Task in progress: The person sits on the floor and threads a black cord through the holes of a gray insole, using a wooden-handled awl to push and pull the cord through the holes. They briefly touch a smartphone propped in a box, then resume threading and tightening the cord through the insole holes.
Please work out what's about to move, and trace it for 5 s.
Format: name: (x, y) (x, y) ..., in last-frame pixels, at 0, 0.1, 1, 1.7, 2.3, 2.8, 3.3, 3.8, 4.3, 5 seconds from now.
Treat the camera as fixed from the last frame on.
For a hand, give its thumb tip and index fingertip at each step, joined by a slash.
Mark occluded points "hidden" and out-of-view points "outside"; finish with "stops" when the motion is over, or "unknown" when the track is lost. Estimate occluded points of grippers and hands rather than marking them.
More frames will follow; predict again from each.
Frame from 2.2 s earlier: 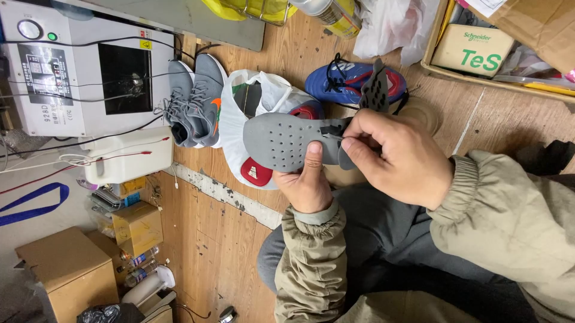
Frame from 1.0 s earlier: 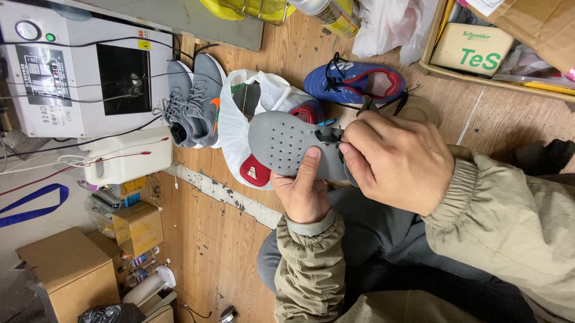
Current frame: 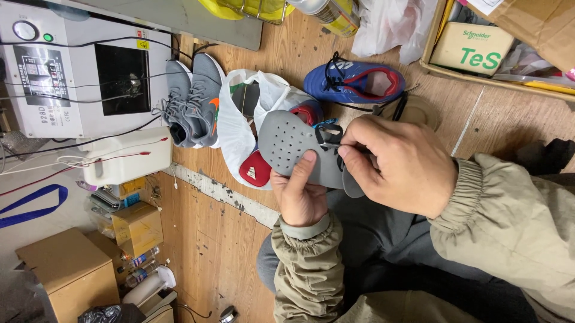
gray perforated insole: (304, 152) (302, 152) (304, 159) (313, 166) (314, 165) (312, 160) (313, 162) (294, 149) (333, 162) (336, 170)
black cord: (331, 139) (329, 140) (328, 152) (329, 157) (325, 172) (327, 165) (328, 165) (325, 160) (344, 200) (353, 208)
wooden-handled awl: (367, 150) (365, 151) (363, 157) (367, 165) (371, 171) (397, 197) (397, 195) (379, 169) (375, 179) (370, 191)
left hand: (306, 158)/(299, 143) (305, 159)/(297, 143) (302, 164)/(294, 146) (306, 167)/(307, 139) (305, 167)/(307, 146) (304, 166)/(315, 145) (305, 171)/(310, 145) (292, 165)/(283, 159) (335, 181)/(327, 136) (342, 196)/(323, 129)
right hand: (348, 149)/(356, 148) (347, 150)/(353, 149) (351, 156)/(357, 153) (352, 159)/(358, 156) (347, 168)/(359, 167) (346, 170)/(353, 189) (348, 166)/(355, 191) (354, 152)/(358, 155) (349, 160)/(371, 165) (353, 222)/(366, 179)

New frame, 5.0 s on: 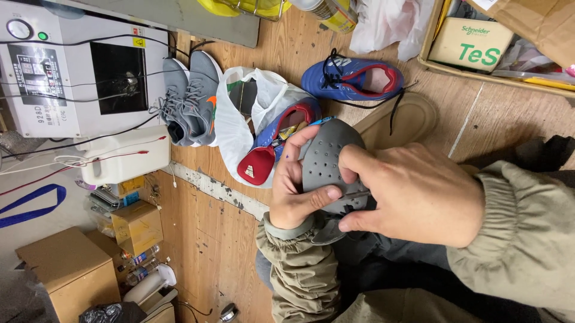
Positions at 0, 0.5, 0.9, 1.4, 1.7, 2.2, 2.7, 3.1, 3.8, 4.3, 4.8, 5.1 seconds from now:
gray perforated insole: (332, 170) (330, 175) (324, 165) (313, 160) (308, 156) (310, 161) (302, 143) (292, 145) (302, 143) (320, 141) (325, 139) (314, 139)
black cord: (349, 209) (352, 213) (350, 210) (338, 215) (344, 195) (353, 160) (364, 125) (340, 132) (353, 193) (353, 187) (353, 170) (339, 163)
wooden-handled awl: (367, 191) (381, 178) (367, 168) (356, 183) (359, 180) (364, 183) (402, 150) (395, 153) (386, 157) (388, 152) (397, 136) (378, 145)
left hand: (339, 196)/(319, 129) (345, 190)/(319, 137) (345, 191)/(334, 177) (315, 171)/(326, 174) (320, 173)/(331, 173) (326, 180)/(334, 177) (327, 164)/(308, 151) (311, 154)/(310, 140) (305, 170)/(297, 188) (309, 162)/(298, 179) (327, 164)/(322, 149) (323, 161)/(309, 144)
right hand: (351, 223)/(363, 179) (369, 175)/(385, 166) (339, 179)/(357, 175) (329, 175)/(342, 171) (331, 168)/(339, 163) (334, 174)/(339, 171) (328, 154)/(318, 142) (341, 168)/(314, 144) (340, 169)/(326, 158) (345, 157)/(330, 146) (347, 140)/(333, 131) (358, 156)/(335, 143)

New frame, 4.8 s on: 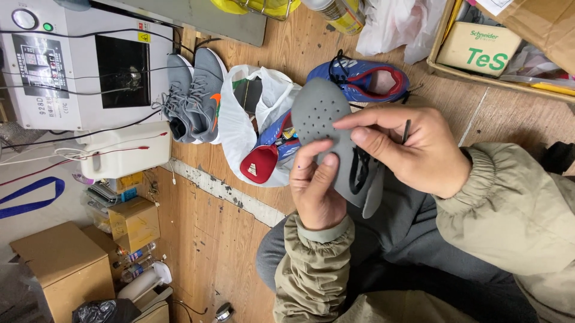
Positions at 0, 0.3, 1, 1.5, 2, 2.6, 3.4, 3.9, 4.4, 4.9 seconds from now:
gray perforated insole: (331, 137) (320, 137) (313, 137) (343, 151) (324, 144) (319, 143) (318, 150) (316, 151) (313, 148) (313, 144)
black cord: (359, 169) (347, 162) (335, 159) (370, 144) (360, 155) (353, 158) (353, 164) stops
wooden-handled awl: (405, 135) (386, 144) (385, 167) (413, 118) (400, 156) (379, 158) (377, 158) hidden hidden hidden
left hand: (333, 163)/(328, 147) (328, 159)/(315, 142) (328, 162)/(309, 137) (351, 165)/(347, 145) (339, 159)/(334, 143) (343, 158)/(326, 153) (344, 162)/(328, 149) (337, 162)/(321, 153) (338, 159)/(315, 172) (333, 161)/(306, 178)
right hand: (355, 138)/(340, 130) (365, 154)/(343, 141) (354, 157)/(342, 153) (380, 125)/(369, 117) (370, 153)/(343, 135) (372, 142)/(355, 138) (363, 146)/(356, 141) (350, 151)/(344, 145) (353, 150)/(345, 145) (355, 147)/(345, 142)

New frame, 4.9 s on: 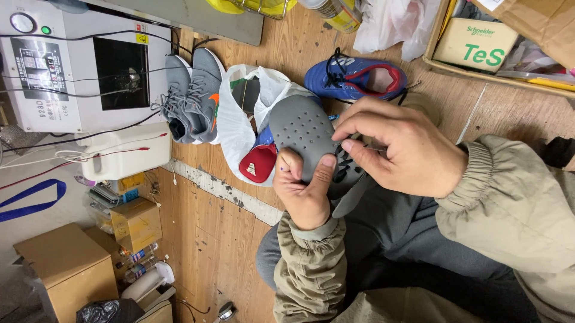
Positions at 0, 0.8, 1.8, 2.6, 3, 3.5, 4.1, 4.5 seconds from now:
black cord: (345, 163) (349, 140) (320, 145) (324, 143) (324, 137) (321, 145) (327, 134) (322, 144)
left hand: (329, 160)/(302, 177) (343, 165)/(312, 154) (332, 168)/(306, 153) (331, 171)/(328, 168) (324, 169)/(330, 162) (326, 164)/(326, 173) (333, 160)/(334, 158) (328, 164)/(327, 172)
right hand: (351, 145)/(341, 141) (339, 175)/(368, 177) (344, 166)/(353, 172) (340, 164)/(357, 164) (335, 160)/(359, 164) (339, 165)/(360, 167) (336, 159)/(364, 166) (342, 167)/(359, 166)

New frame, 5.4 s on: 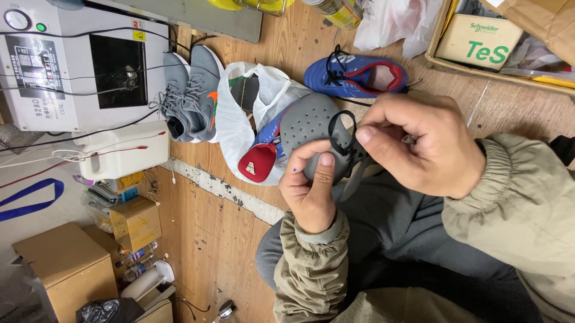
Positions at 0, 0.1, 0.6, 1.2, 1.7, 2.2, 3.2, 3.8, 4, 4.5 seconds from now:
gray perforated insole: (314, 139) (311, 139) (311, 139) (309, 138) (309, 142) (304, 141) (302, 142) (297, 141) stops
black cord: (344, 136) (338, 138) (339, 130) (353, 133) (351, 155) (344, 161) (348, 154) (340, 161) (343, 164) (343, 156)
wooden-handled awl: hidden hidden (405, 150) (395, 150) (387, 150) (376, 165) (383, 146) (377, 163) (370, 164) (382, 147)
left hand: (329, 158)/(329, 148) (329, 159)/(321, 144) (338, 161)/(317, 144) (340, 157)/(321, 150) (334, 156)/(323, 146) (334, 159)/(320, 150) (331, 158)/(316, 151) (328, 159)/(314, 156) stops
right hand: (366, 134)/(366, 135) (363, 141)/(343, 121) (359, 148)/(344, 151) (344, 153)/(343, 95) (367, 141)/(343, 128) (354, 150)/(362, 155) (364, 142)/(352, 136) (354, 153)/(340, 146) (364, 154)/(345, 149) (353, 146)/(344, 143)

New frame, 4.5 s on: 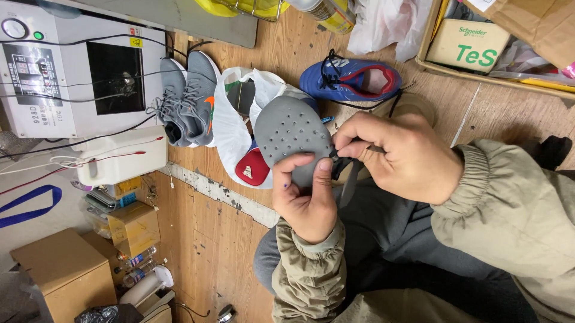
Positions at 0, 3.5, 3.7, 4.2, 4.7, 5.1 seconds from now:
gray perforated insole: (296, 142) (275, 141) (278, 145) (274, 153) (290, 150) (296, 149)
black cord: (340, 159) (315, 149) (320, 145) (312, 148) (328, 141) (315, 169)
black smartphone: hidden hidden outside outside (461, 36) (461, 36)
left hand: (325, 165)/(311, 162) (304, 152)/(292, 152) (303, 156)/(290, 154) (297, 161)/(284, 161) (311, 157)/(310, 143) (321, 163)/(316, 152)

